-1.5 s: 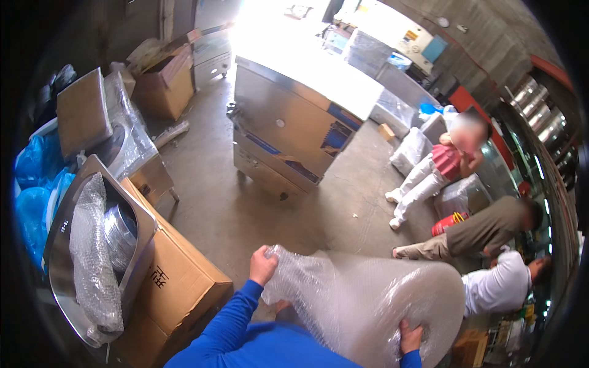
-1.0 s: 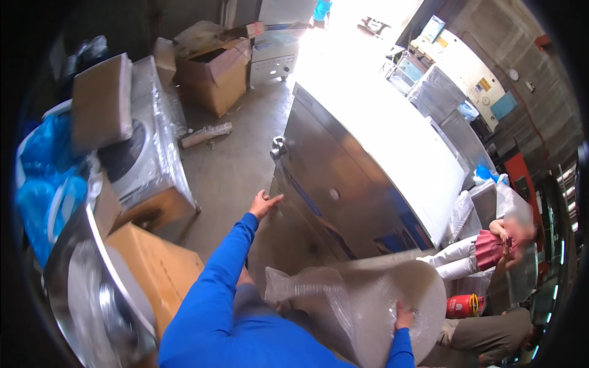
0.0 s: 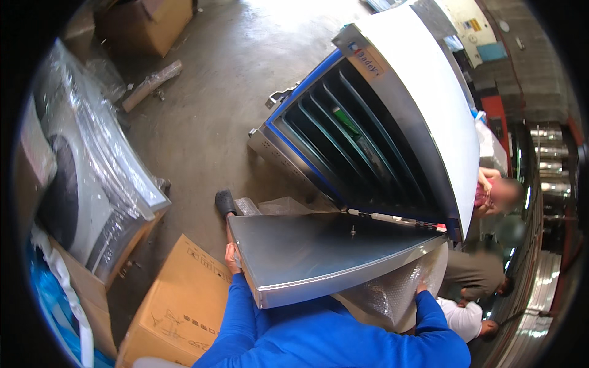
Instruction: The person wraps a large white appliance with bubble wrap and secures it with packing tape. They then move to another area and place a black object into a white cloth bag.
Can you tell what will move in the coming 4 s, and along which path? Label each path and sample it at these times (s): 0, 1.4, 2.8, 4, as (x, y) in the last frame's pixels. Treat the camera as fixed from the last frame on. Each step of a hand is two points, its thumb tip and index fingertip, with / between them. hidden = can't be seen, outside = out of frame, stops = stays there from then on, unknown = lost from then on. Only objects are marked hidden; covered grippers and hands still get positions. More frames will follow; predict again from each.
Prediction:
roll of bubble wrap: (391, 296) (410, 291) (356, 275) (371, 297)
stainless steel appliance door: (331, 253) (340, 254) (332, 180) (340, 169)
left hand: (236, 246)/(238, 245) (247, 259)/(245, 255) (264, 146)/(262, 150) (305, 261)/(303, 250)
right hand: (415, 280)/(418, 281) (422, 277)/(426, 278) (411, 292)/(414, 298) (379, 299)/(384, 302)

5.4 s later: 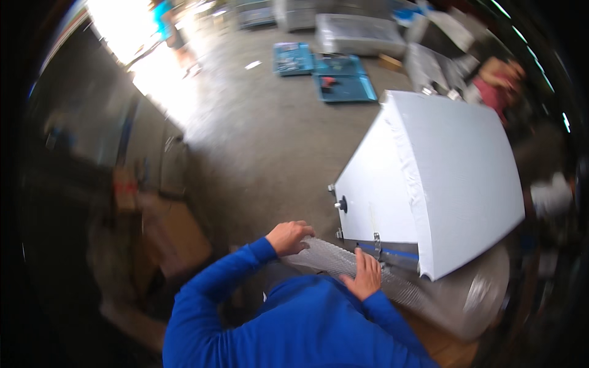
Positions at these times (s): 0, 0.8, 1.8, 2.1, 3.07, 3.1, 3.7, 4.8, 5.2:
roll of bubble wrap: (451, 296) (324, 214) (365, 204) (370, 200) (377, 214) (378, 213) (383, 229) (473, 302) (476, 300)
left hand: (307, 248)/(311, 237) (294, 162)/(304, 157) (342, 102)/(355, 99) (350, 101)/(356, 100) (376, 106)/(376, 99) (376, 106)/(377, 99) (380, 112)/(381, 100) (419, 157)/(423, 148) (379, 256)/(378, 251)
right hand: (345, 269)/(358, 255) (367, 267)/(370, 260) (397, 358)/(405, 360) (403, 345)/(407, 346) (409, 363)/(410, 365) (410, 364)/(411, 365) outside (462, 263)/(464, 263) (457, 308)/(459, 310)

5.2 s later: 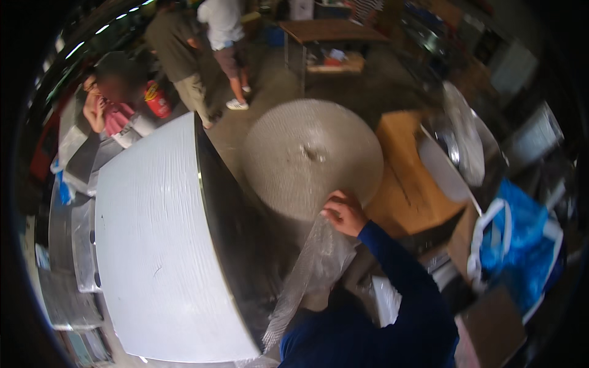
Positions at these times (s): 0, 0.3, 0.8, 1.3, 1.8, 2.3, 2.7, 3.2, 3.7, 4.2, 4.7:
roll of bubble wrap: (313, 175) (304, 172) (314, 136) (305, 125) (332, 60) (363, 43) (386, 39) (409, 47) (419, 58) (431, 44) (429, 69)
left hand: (263, 340)/(261, 333) (301, 288)/(299, 282) (286, 267)/(285, 267) outside (259, 195)/(251, 220) (209, 79)/(206, 89) (264, 19)/(261, 23) (343, 11)/(342, 11) (405, 24)/(404, 23) (436, 37)/(436, 37) (423, 24)/(424, 24)
right hand: (322, 212)/(326, 206) (287, 190)/(297, 162) (297, 129)/(303, 121) (304, 121)/(307, 104) (340, 56)/(345, 56) (389, 58)/(405, 65) (414, 60)/(431, 73) (438, 77)/(449, 94) (441, 106)/(447, 116) (422, 58)/(431, 58) (435, 67)/(437, 70)

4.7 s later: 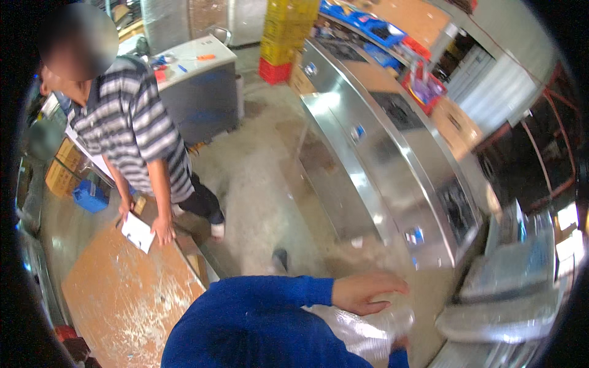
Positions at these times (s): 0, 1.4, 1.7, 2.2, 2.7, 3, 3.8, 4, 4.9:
roll of bubble wrap: (364, 333) outside outside outside outside outside outside outside hidden
red packing tape dispenser: (160, 74) (171, 89) (207, 96) (276, 147) (263, 263) (253, 326) outside outside hidden
left hand: (392, 306)/(404, 294) (170, 81)/(165, 89) (202, 81)/(196, 86) (281, 145)/(274, 153) (334, 276)/(328, 275) (314, 318)/(320, 321) outside unknown
right hand: (383, 328)/(387, 328) (244, 78)/(244, 79) (215, 74)/(199, 84) (272, 125)/(276, 151) (265, 257)/(250, 276) (256, 328)/(239, 338) outside outside unknown

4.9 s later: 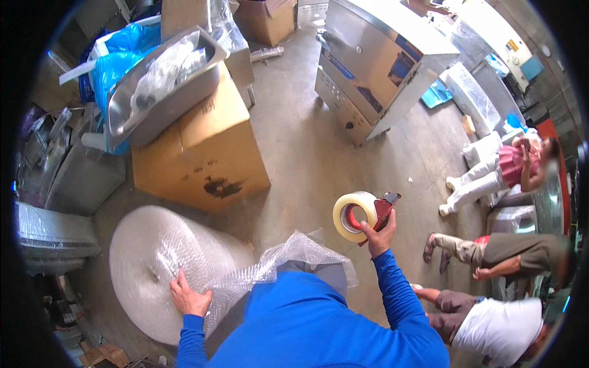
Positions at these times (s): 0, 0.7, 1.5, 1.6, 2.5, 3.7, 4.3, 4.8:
roll of bubble wrap: (175, 271) (274, 184) (294, 89) (294, 88) (300, 12) (300, 12) (306, 109) (321, 26)
red packing tape dispenser: (363, 215) (315, 35) (230, 18) (229, 18) (270, 6) (225, 39) stops
strip of clear tape: hidden hidden hidden hidden (283, 11) (268, 15) hidden hidden
left hand: (206, 292)/(179, 269) (307, 222)/(271, 230) (324, 94)/(311, 107) (325, 92)/(312, 103) (284, 12)/(283, 14) (272, 8)/(272, 10) (305, 70)/(310, 73) (278, 17)/(278, 21)
right hand: (361, 223)/(378, 208) (317, 40)/(320, 30) (240, 19)/(225, 16) (238, 20)/(223, 17) (267, 4)/(269, 12) (258, 13)/(260, 25) (272, 22)/(271, 23) (288, 15)/(290, 25)

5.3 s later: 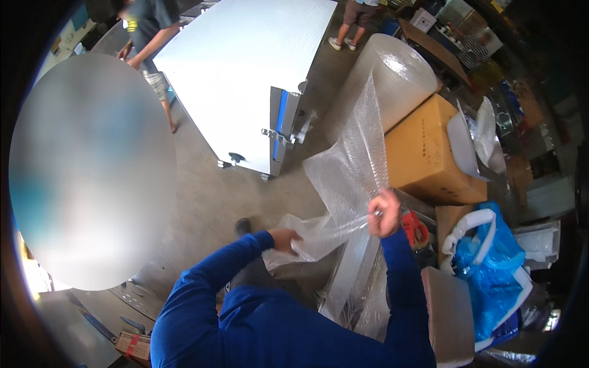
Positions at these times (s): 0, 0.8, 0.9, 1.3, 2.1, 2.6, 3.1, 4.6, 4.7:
roll of bubble wrap: (373, 115) (278, 197) (274, 186) (263, 156) (258, 132) (254, 126) (247, 126) (208, 90) (209, 90)
left hand: (302, 255)/(301, 241) (194, 164)/(201, 157) (181, 150)/(190, 139) (163, 110)/(163, 105) (170, 80)/(170, 78) (173, 74)/(166, 74) (174, 72)/(169, 72) (162, 78)/(171, 65) (161, 79)/(171, 66)

